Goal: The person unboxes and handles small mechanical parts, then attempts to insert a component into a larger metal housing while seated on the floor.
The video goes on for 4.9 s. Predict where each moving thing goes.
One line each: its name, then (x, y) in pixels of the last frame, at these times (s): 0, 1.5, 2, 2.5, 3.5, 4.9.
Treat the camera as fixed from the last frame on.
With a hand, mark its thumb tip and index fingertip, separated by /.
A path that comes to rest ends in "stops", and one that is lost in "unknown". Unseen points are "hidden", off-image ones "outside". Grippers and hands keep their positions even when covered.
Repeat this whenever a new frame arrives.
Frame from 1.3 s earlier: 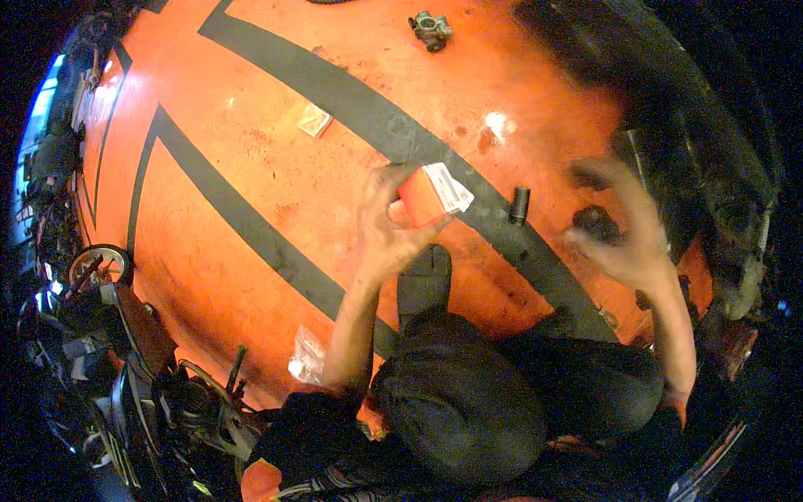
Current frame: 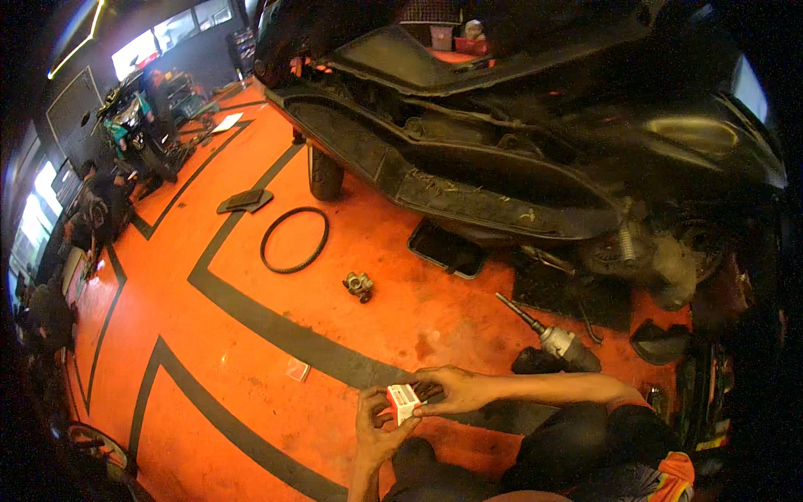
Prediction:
small red and white cardboard box: (403, 402) (611, 347) (443, 400) (316, 390) (304, 430) (321, 432)
clear plastic parts bag with red print: hidden hidden hidden (342, 370) (325, 385) (373, 356)
left hand: (415, 417)/(392, 396) (382, 405)/(291, 305) (248, 457)/(207, 323) (316, 399)/(290, 367) (281, 406)/(287, 391) (294, 432)/(294, 424)
right hand: (420, 416)/(401, 386) (521, 414)/(468, 340) (455, 347)/(388, 296) (378, 363)/(355, 363) (332, 391)/(336, 374) (373, 336)/(373, 325)

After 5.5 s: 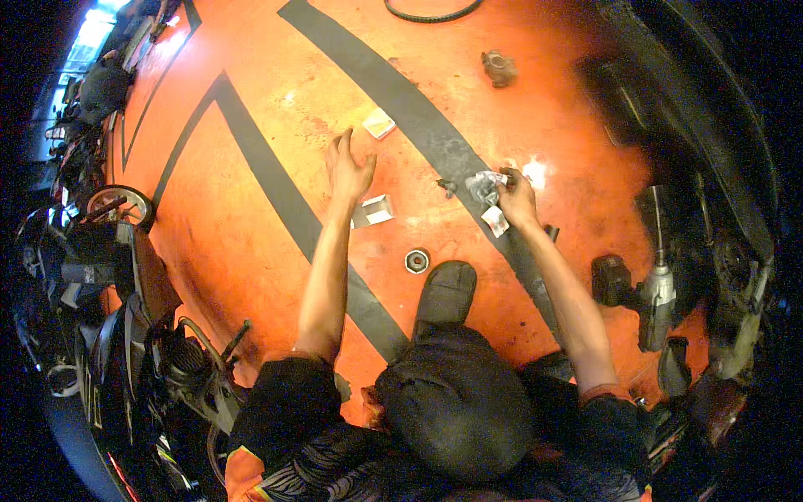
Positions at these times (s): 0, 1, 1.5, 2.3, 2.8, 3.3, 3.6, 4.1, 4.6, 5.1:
small red and white cardboard box: (379, 123) (429, 240) (450, 235) (446, 238) (442, 232) (434, 244) (441, 240) (435, 220) (420, 206) (422, 199)
clear plastic parts bag with red print: hidden hidden hidden hidden hidden hidden hidden (446, 225) (455, 200) (456, 210)
left hand: (374, 157)/(351, 129) (440, 254)/(426, 221) (438, 246)/(436, 239) (435, 232)/(444, 217) (433, 230)/(435, 215) (431, 244)/(437, 224) (441, 231)/(443, 221) (434, 209)/(436, 214) (419, 199)/(415, 187) (452, 218)/(450, 196)
right hand: (502, 182)/(507, 170) (434, 217)/(423, 220) (459, 210)/(451, 216) (452, 220)/(447, 211) (458, 235)/(452, 204) (454, 234)/(443, 214) (457, 226)/(452, 211) (455, 234)/(451, 209) (466, 205)/(467, 202) (476, 202)/(469, 193)

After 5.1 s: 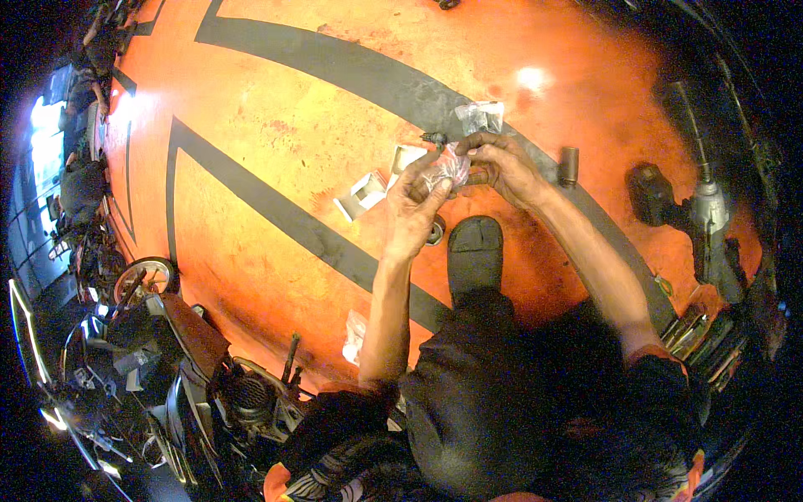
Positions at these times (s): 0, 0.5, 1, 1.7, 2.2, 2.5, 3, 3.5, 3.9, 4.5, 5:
clear plastic parts bag with red print: (447, 169) (446, 160) (441, 190) (416, 207) (406, 191) (419, 202) (414, 206) (405, 198) (397, 199) (399, 200) (416, 200)
left hand: (445, 181)/(436, 155) (434, 171)/(425, 157) (431, 194)/(438, 196) (406, 198)/(409, 202) (397, 186)/(401, 184) (399, 182)/(403, 183) (416, 199)/(413, 197) (413, 203)/(408, 194) (392, 194)/(390, 189) (397, 197)/(395, 191) (426, 205)/(420, 196)
right hand: (467, 152)/(456, 143) (454, 173)/(444, 143) (443, 193)/(449, 193) (421, 210)/(429, 209) (419, 195)/(415, 190) (430, 190)/(417, 188) (428, 215)/(423, 212) (417, 215)/(416, 208) (412, 203)/(418, 207) (424, 202)/(417, 199) (434, 201)/(422, 204)

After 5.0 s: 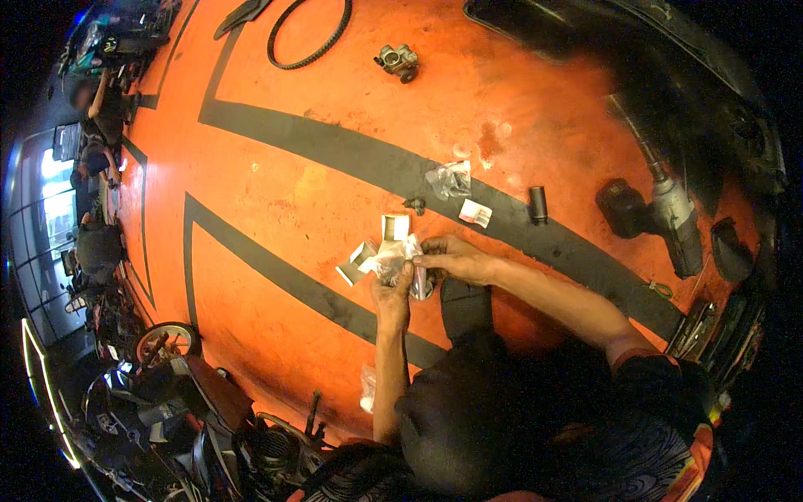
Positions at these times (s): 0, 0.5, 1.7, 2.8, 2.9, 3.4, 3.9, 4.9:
clear plastic parts bag with red print: (401, 261) (399, 265) (384, 267) (408, 262) (404, 259) (407, 246) (404, 242) (425, 248)
left hand: (410, 264)/(405, 257) (403, 262)/(406, 260) (375, 260)/(379, 261) (374, 260)/(379, 261) (375, 262)/(377, 256) (373, 262)/(366, 248) (370, 258)/(369, 253) (403, 266)/(397, 258)
right hand: (416, 260)/(408, 263) (418, 260)/(413, 266) (422, 262)/(425, 262) (436, 238)/(436, 230) (434, 240)/(437, 231) (448, 233)/(433, 220) (438, 241)/(431, 236) (440, 254)/(422, 235)

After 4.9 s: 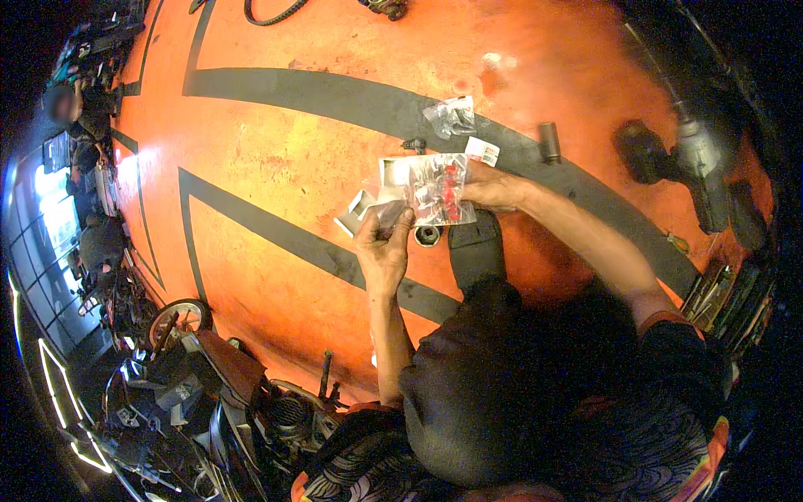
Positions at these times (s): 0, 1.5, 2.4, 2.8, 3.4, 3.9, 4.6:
clear plastic parts bag with red print: (450, 117) (448, 116) (445, 146) (427, 160) (416, 170) (414, 176) (422, 190)
clear plastic parts bag with red print: (430, 191) (340, 165) stops
left hand: (406, 211)/(399, 203) (330, 183)/(286, 196) (429, 149)/(428, 144) (401, 164)/(403, 168) (393, 177)/(386, 167) (400, 186)/(394, 194) (384, 188)/(388, 181)
right hand: (447, 196)/(426, 176) (457, 147)/(457, 121) (452, 142)/(449, 142) (440, 150)/(448, 151) (445, 146)/(447, 135) (428, 175)/(432, 162) (440, 157)/(424, 159)

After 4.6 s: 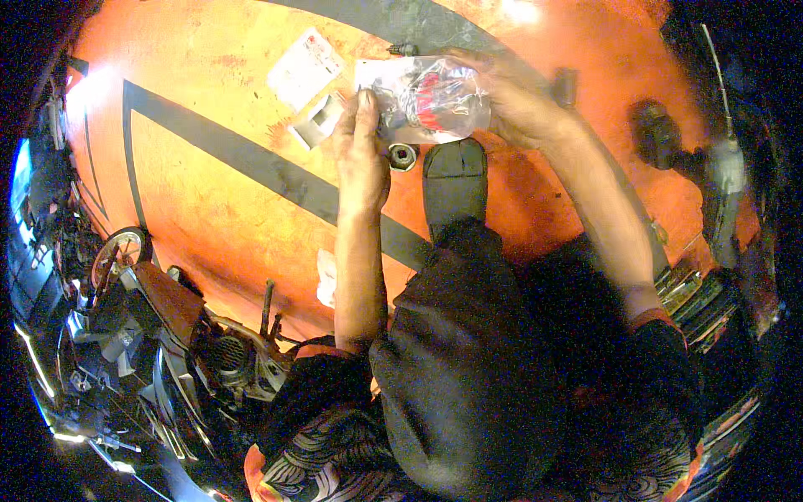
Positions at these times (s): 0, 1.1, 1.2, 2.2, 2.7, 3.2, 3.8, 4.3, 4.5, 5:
clear plastic parts bag with red print: (420, 99) (259, 81) stops
black and silver valve actuator: hidden (445, 75) (446, 73) (404, 93) (401, 91) (407, 92) (406, 92) (404, 90) stops
left hand: (363, 91)/(367, 86) (267, 89)/(230, 96) (271, 86)/(228, 94) (397, 105)/(389, 83) (397, 104)/(386, 81) (396, 101)/(391, 81) (397, 100)/(391, 83) (397, 97)/(390, 80) stops
right hand: (448, 64)/(421, 65) (458, 57)/(425, 54) (460, 56)/(427, 53) (427, 84)/(432, 85) (436, 76)/(438, 73) (437, 88)/(442, 82) (439, 86)/(443, 82) (446, 88)/(447, 79) (446, 86)/(446, 75) (444, 80)/(448, 71)

